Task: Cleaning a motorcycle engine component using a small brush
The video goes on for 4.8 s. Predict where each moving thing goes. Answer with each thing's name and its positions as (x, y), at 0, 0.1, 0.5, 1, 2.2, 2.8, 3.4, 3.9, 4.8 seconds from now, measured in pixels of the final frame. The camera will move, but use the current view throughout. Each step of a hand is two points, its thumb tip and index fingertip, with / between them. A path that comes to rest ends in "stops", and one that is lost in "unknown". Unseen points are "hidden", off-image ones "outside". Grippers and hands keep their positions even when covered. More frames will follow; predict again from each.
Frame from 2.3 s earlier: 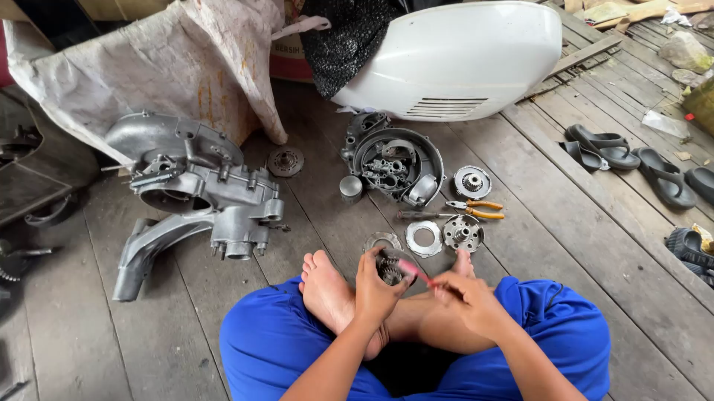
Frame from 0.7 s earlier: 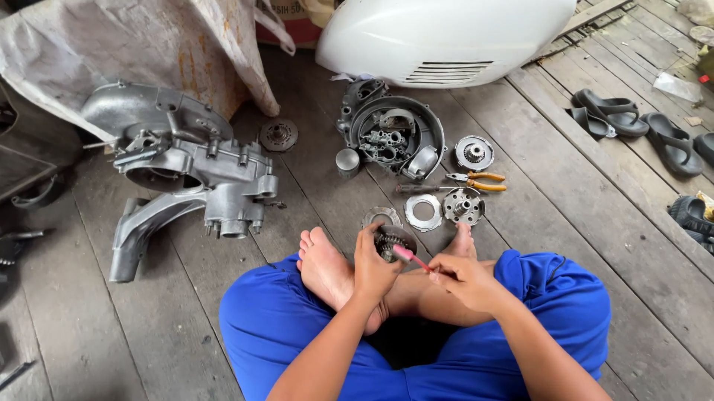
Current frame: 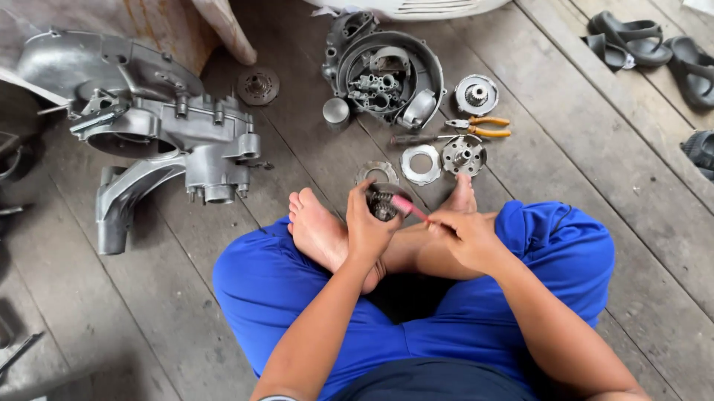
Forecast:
round metal clutch gear with flange: (386, 203) (384, 200) (390, 203) (365, 196) (383, 203) (379, 199) (382, 197) (381, 196) (381, 202)
pink toothbrush: (419, 215) (421, 213) (420, 222) (403, 230) (416, 201) (413, 206) (423, 196) (422, 198) (413, 217)
left hand: (402, 214)/(372, 179) (402, 213)/(371, 178) (403, 216)/(375, 179) (356, 185)/(349, 186) (391, 206)/(371, 193) (388, 202)/(371, 189) stops
right hand: (433, 228)/(423, 222) (437, 226)/(424, 219) (431, 231)/(421, 232) (409, 241)/(404, 237) (423, 213)/(420, 206) (422, 221)/(417, 223) (434, 207)/(420, 210) (433, 209)/(424, 209) (418, 234)/(413, 222)

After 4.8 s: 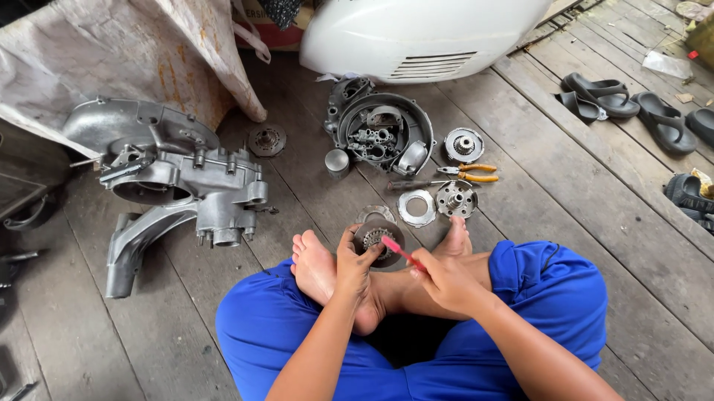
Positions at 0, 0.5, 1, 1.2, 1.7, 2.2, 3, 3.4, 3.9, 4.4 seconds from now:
round metal clutch gear with flange: (378, 244) (381, 242) (376, 242) (378, 243) (379, 242) (379, 239) (381, 241) (385, 242) (408, 258) (407, 263)
pink toothbrush: (408, 258) (419, 251) (411, 253) (423, 241) (410, 252) (408, 256) (417, 247) (428, 239) (435, 238) (427, 261)
left hand: (384, 240)/(367, 229) (394, 252)/(371, 233) (374, 253)/(366, 225) (374, 251)/(362, 228) (375, 247)/(362, 231) (375, 247)/(360, 232) (382, 251)/(367, 236) (385, 250)/(371, 236) (416, 272)/(401, 248) (414, 277)/(402, 253)
right hand: (414, 274)/(408, 263) (421, 267)/(416, 249) (414, 267)/(405, 255) (428, 247)/(426, 232) (416, 259)/(409, 257) (417, 263)/(410, 263) (423, 257)/(417, 253) (423, 254)/(420, 241) (425, 251)/(427, 244) (442, 267)/(429, 257)

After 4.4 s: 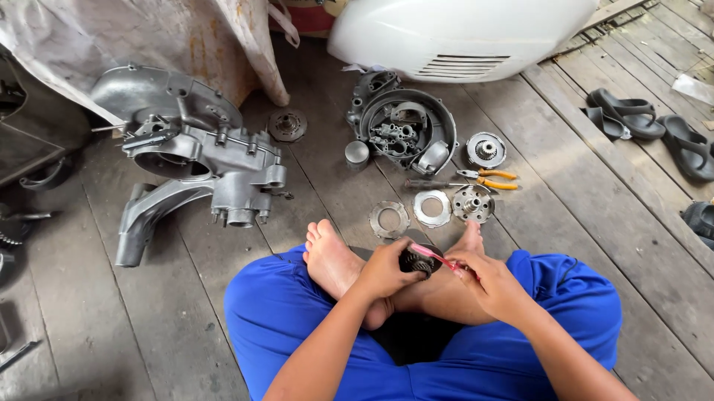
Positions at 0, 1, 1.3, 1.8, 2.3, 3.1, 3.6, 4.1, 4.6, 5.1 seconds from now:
left hand: (426, 275)/(416, 250) (416, 265)/(411, 244) (413, 265)/(409, 243) (412, 264)/(410, 241) (417, 266)/(414, 240) (410, 268)/(407, 238) (411, 266)/(408, 241) (416, 269)/(410, 247) (425, 270)/(415, 244) (426, 277)/(412, 255)
right hand: (457, 268)/(445, 257) (450, 274)/(441, 269) (462, 270)/(454, 264) (454, 269)/(448, 269) (452, 276)/(447, 279) (454, 268)/(458, 278) (454, 275)/(459, 284) (449, 275)/(452, 284) (464, 269)/(461, 276) (460, 265)/(464, 273)

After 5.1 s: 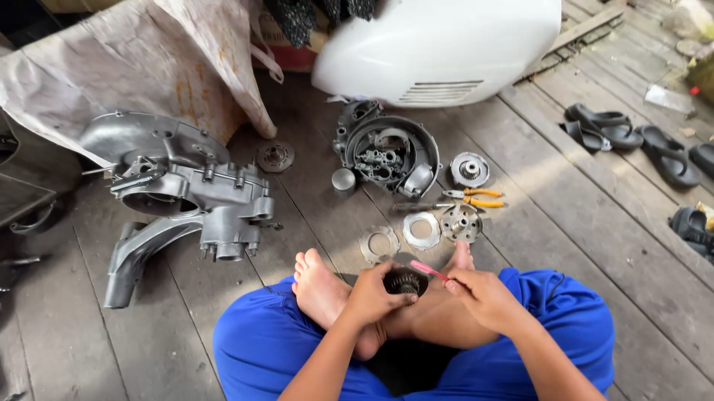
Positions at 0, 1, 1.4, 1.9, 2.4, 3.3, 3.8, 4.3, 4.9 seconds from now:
pink toothbrush: (441, 276) (433, 287) (431, 297) (437, 287) (436, 287) (446, 295) (445, 285) stops
left hand: (416, 300)/(401, 277) (418, 301)/(404, 273) (412, 301)/(404, 271) (412, 303)/(412, 275) (415, 305)/(416, 278) (411, 307)/(418, 278) (413, 309)/(420, 279) (408, 307)/(414, 274) (409, 304)/(421, 273)
right hand: (449, 285)/(454, 293) (441, 291)/(438, 290) (435, 300)/(438, 301) (433, 290)/(438, 291) (433, 290)/(436, 293) (440, 300)/(445, 301) (437, 290)/(443, 290) stops

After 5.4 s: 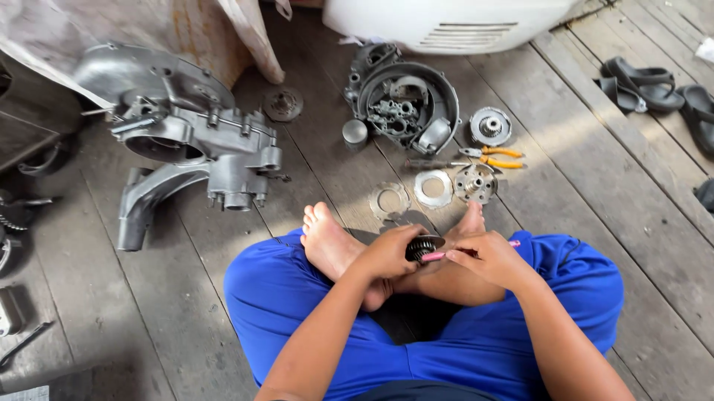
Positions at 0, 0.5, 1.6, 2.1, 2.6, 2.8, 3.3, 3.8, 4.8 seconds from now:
right hand: (448, 255)/(456, 260) (449, 261)/(455, 265) (455, 254)/(463, 259) (452, 252)/(460, 256) (452, 249)/(464, 255) (454, 248)/(469, 256) (453, 251)/(467, 257) (456, 249)/(469, 256) (458, 255)/(472, 262)

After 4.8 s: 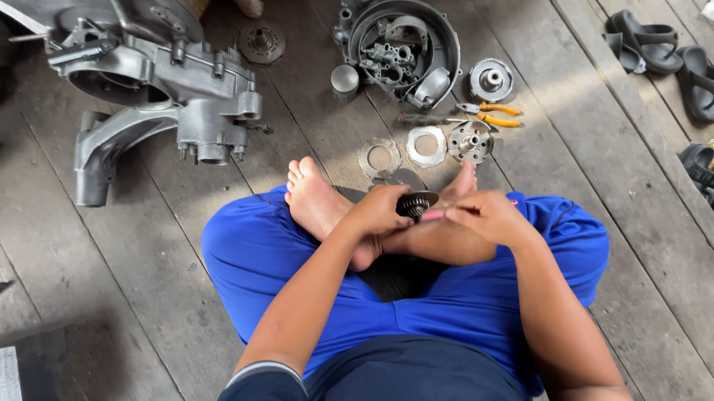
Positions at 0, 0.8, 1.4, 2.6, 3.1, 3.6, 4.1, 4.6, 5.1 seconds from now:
round metal clutch gear with flange: (416, 205) (414, 207) (413, 207) (410, 204) (401, 186) (450, 185) (488, 165) (469, 168) (404, 189)
pink toothbrush: (456, 211) (460, 208) (460, 207) (448, 203) (462, 182) (492, 197) (511, 187) (503, 184) (444, 185)
left hand: (414, 224)/(415, 197) (417, 224)/(423, 196) (414, 226)/(421, 196) (416, 219)/(418, 190) (417, 204)/(401, 171) (451, 271)/(462, 237) outside/(620, 394) (558, 336)/(579, 286) (390, 184)/(393, 155)
right hand: (448, 215)/(461, 222) (449, 209)/(452, 210) (450, 209)/(462, 214) (435, 207)/(440, 208) (449, 198)/(457, 187) (467, 191)/(462, 182) (508, 168)/(493, 172) (488, 175)/(484, 169) (421, 196)/(426, 171)

